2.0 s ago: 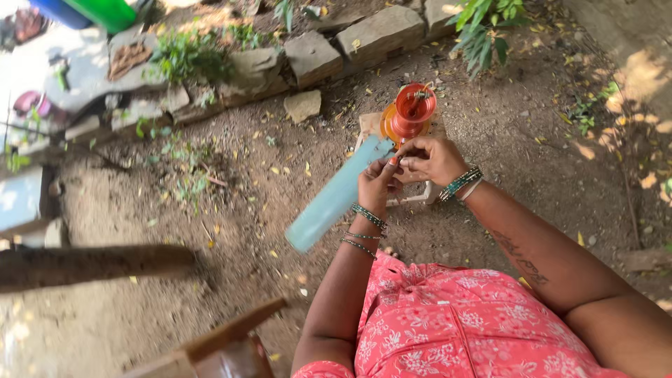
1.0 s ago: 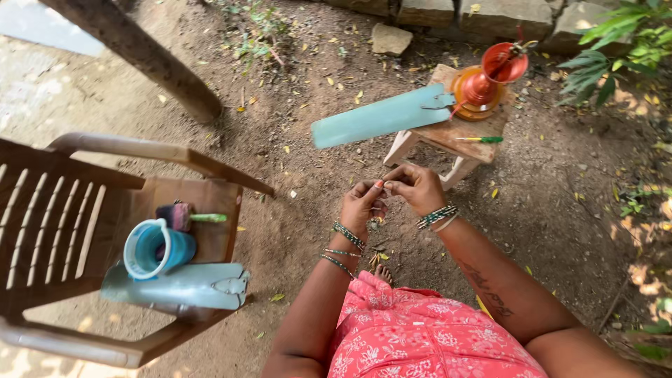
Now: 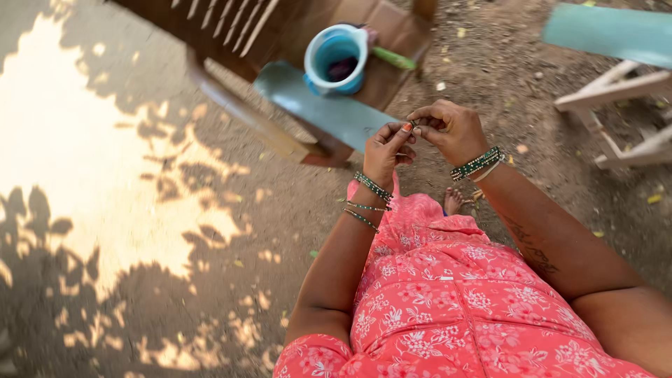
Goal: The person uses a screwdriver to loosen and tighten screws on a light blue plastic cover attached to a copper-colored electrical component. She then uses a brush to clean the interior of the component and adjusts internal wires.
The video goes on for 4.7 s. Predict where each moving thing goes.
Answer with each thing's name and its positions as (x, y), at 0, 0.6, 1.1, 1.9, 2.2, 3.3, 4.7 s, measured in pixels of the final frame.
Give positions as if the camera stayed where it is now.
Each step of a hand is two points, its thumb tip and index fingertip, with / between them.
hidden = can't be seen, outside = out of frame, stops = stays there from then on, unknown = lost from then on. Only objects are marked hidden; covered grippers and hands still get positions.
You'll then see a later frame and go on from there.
small metal screws: (414, 127) (407, 127) (447, 63) (359, 11) (337, 12) hidden (238, 54)
left hand: (406, 126)/(409, 128) (398, 126)/(402, 128) (435, 68)/(440, 68) (357, 25)/(362, 20) (344, 31)/(345, 24) (292, 55)/(291, 50) (234, 65)/(234, 57)
right hand: (417, 130)/(415, 116) (410, 131)/(407, 117) (451, 66)/(449, 52) (360, 8)/outside (338, 12)/(332, 7) (286, 34)/(281, 32) (234, 39)/(231, 42)

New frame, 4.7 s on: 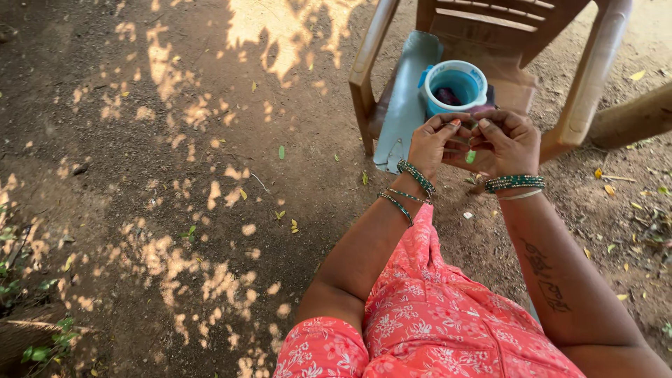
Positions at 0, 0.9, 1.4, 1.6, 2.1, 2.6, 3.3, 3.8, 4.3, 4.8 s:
light blue fan blade: outside outside outside outside outside outside outside outside (464, 268) (435, 269)
small metal screws: (468, 124) (534, 146) (630, 247) (657, 297) hidden hidden hidden hidden hidden hidden
left hand: (456, 120)/(464, 118) (524, 144)/(530, 142) (618, 235)/(622, 239) (646, 284)/(650, 288) outside outside (483, 353)/(481, 355) (493, 336)/(497, 336) (521, 322)/(517, 308) (496, 322)/(489, 309)
right hand: (484, 119)/(481, 116) (552, 149)/(550, 143) (651, 260)/(651, 252) outside outside outside outside (450, 373)/(456, 376) (465, 368)/(464, 364) outside/(475, 376)

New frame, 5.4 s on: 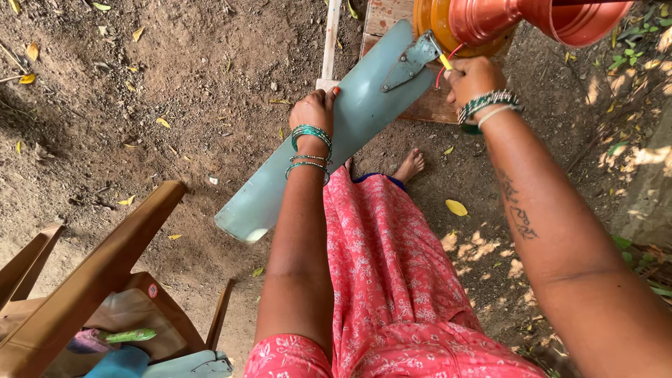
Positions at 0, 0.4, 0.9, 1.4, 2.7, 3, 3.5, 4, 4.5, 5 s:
light blue fan blade: (328, 132) (320, 134) (311, 136) (317, 127) (311, 127) (305, 128) (298, 132) (300, 135) (304, 130) (308, 129)
green and yellow screwdriver: (446, 63) (439, 54) (431, 43) (442, 32) (432, 38) (417, 29) (423, 49) (425, 38) (441, 42) (437, 43)
right hand: (447, 71)/(447, 64) (445, 47)/(451, 53) (449, 49)/(455, 51) (456, 47)/(459, 48) (449, 59)/(458, 57) (460, 46)/(466, 38) (448, 54)/(439, 61) (460, 44)/(454, 32) (465, 53)/(462, 50) (461, 49)/(459, 48)

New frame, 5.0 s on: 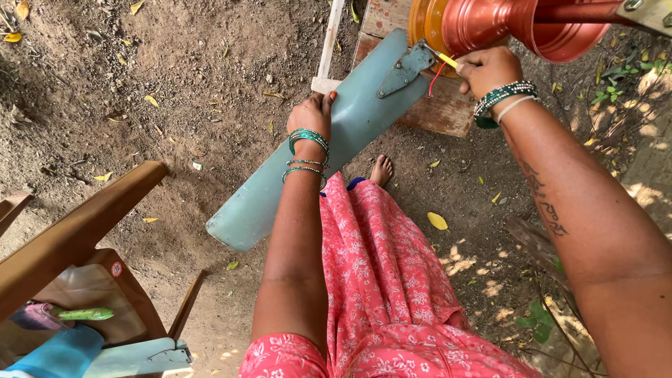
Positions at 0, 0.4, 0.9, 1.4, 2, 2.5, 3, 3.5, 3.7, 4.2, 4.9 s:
light blue fan blade: (319, 140) (319, 140) (315, 141) (312, 142) (309, 144) (311, 146) (302, 152) (304, 159) (307, 158) (314, 157) (316, 154)
green and yellow screwdriver: (450, 62) (433, 49) (442, 62) (438, 53) (437, 44) (430, 48) (424, 42) (420, 44) (426, 49) (439, 63) (449, 60)
left hand: (333, 94)/(325, 103) (333, 94)/(325, 102) (329, 93)/(320, 103) (328, 94)/(319, 106) (330, 94)/(319, 109) (328, 94)/(318, 109) (320, 92)/(312, 104) (318, 91)/(309, 106) (322, 93)/(312, 107) (326, 98)/(316, 111) (330, 95)/(319, 109)
right hand: (459, 67)/(457, 66) (439, 61)/(443, 64) (447, 71)/(445, 64) (457, 59)/(457, 53) (449, 20)/(455, 23) (440, 51)/(439, 34) (439, 38)/(444, 42) (426, 46)/(432, 47) (428, 55)/(431, 58) (441, 62)/(433, 73) (454, 60)/(443, 64)

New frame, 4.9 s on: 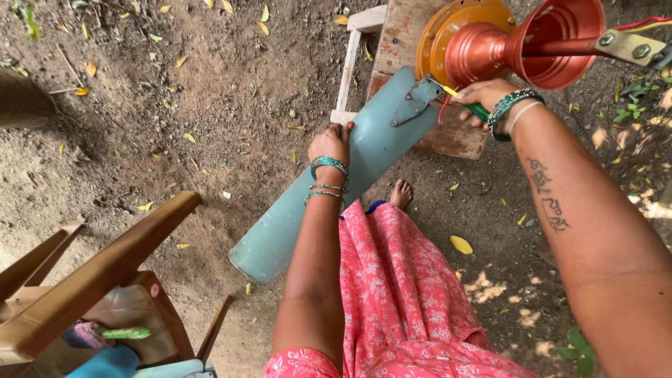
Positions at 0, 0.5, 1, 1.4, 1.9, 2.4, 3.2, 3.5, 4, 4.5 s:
green and yellow screwdriver: (457, 96) (445, 89) (449, 95) (447, 94) (444, 98) (469, 145) (447, 141) stops
left hand: (351, 123)/(341, 135) (361, 130)/(345, 134) (364, 132)/(347, 132) (364, 133)/(347, 133) (364, 134)/(346, 132) (367, 135)/(346, 134) (365, 138)/(345, 140) (365, 138)/(346, 139) stops
right hand: (463, 96)/(454, 100) (461, 95)/(465, 89) (461, 101)/(457, 103) (462, 94)/(468, 101) (465, 106)/(465, 102) (475, 158)/(480, 149) (442, 91)/(455, 88) (443, 92)/(456, 89) (443, 95)/(454, 83) (448, 98)/(447, 93)

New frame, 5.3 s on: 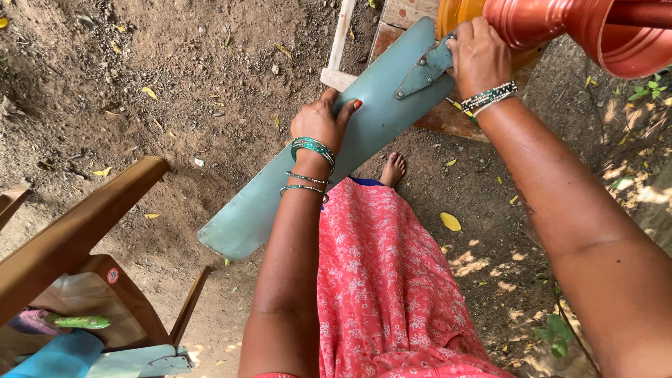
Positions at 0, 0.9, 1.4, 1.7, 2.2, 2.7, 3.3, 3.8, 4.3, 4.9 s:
light blue fan blade: (328, 139) (335, 168) (324, 295) outside outside outside outside outside outside outside
left hand: (360, 104)/(336, 104) (337, 132)/(311, 140) (251, 315)/(256, 297) outside outside outside outside outside outside outside
right hand: (455, 39)/(466, 38) (512, 77)/(500, 84) (405, 235)/(415, 232) outside outside outside outside outside outside outside

